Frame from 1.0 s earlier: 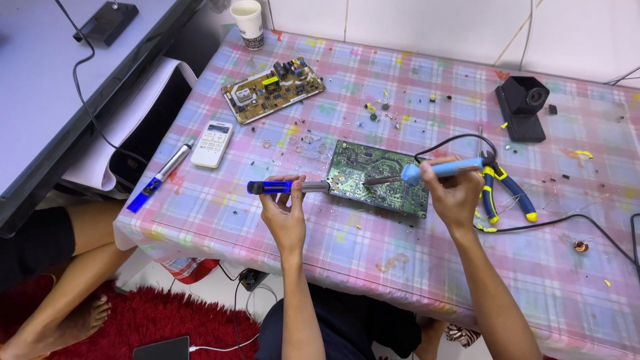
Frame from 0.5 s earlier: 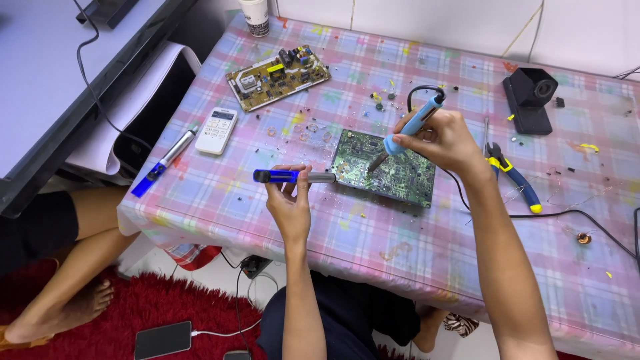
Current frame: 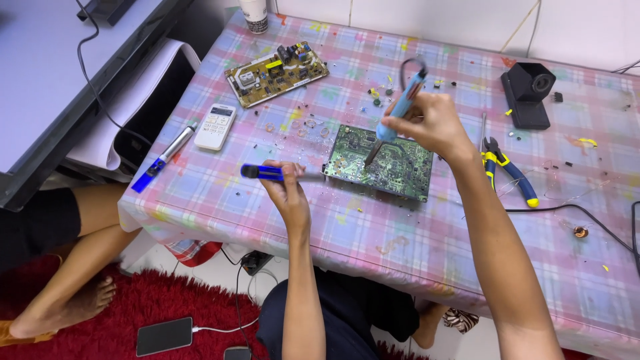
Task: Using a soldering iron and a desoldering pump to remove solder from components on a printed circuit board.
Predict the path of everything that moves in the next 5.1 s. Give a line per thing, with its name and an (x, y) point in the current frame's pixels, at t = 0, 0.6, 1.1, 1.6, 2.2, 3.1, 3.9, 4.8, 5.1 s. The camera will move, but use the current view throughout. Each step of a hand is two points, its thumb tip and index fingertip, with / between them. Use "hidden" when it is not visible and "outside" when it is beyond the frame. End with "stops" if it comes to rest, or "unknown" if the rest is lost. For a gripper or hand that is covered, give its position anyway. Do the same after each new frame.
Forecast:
light blue soldering iron: (396, 114) (394, 114) (436, 131) (444, 151) (418, 118) (390, 117) (402, 117) (398, 115) (395, 114)
blue and silver desoldering pump: (283, 174) (290, 177) (309, 161) (327, 161) (325, 162) (304, 166) (307, 168) stops
left hand: (287, 168)/(280, 165) (280, 170)/(270, 172) (315, 157)/(303, 148) (333, 158)/(322, 152) (331, 159)/(319, 152) (311, 164)/(297, 158) stops
right hand: (384, 124)/(386, 114) (381, 125)/(380, 113) (429, 125)/(432, 131) (442, 141)/(439, 144) (408, 122)/(409, 115) (380, 120)/(384, 116) (391, 120)/(393, 115) (387, 123)/(387, 115) (383, 122)/(385, 114)

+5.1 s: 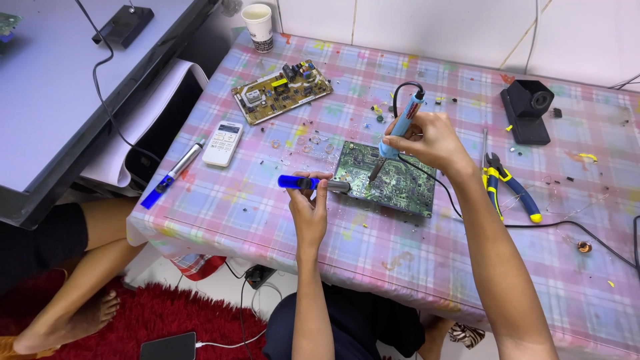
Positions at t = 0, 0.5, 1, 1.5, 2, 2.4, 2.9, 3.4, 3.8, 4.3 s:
light blue soldering iron: (398, 133) (397, 131) (404, 135) (447, 166) (446, 168) (449, 169) (400, 141) (396, 138) (391, 143) (447, 166)
blue and silver desoldering pump: (315, 184) (314, 184) (317, 183) (328, 183) (324, 183) (321, 182) (315, 185) (312, 186) (318, 187) (332, 186)
left hand: (321, 180)/(308, 176) (320, 179)/(308, 175) (324, 180)/(310, 175) (337, 179)/(322, 173) (333, 181)/(318, 174) (329, 179)/(314, 173) (324, 182)/(309, 176) (320, 182)/(304, 177) (328, 187)/(313, 178) (342, 187)/(327, 178)
right hand: (386, 141)/(388, 133) (385, 140)/(388, 133) (395, 141)/(397, 134) (442, 158)/(442, 159) (444, 159)/(443, 161) (446, 160)/(446, 164) (390, 144)/(395, 141) (385, 143)/(390, 139) (380, 150)/(384, 145) (441, 159)/(442, 160)

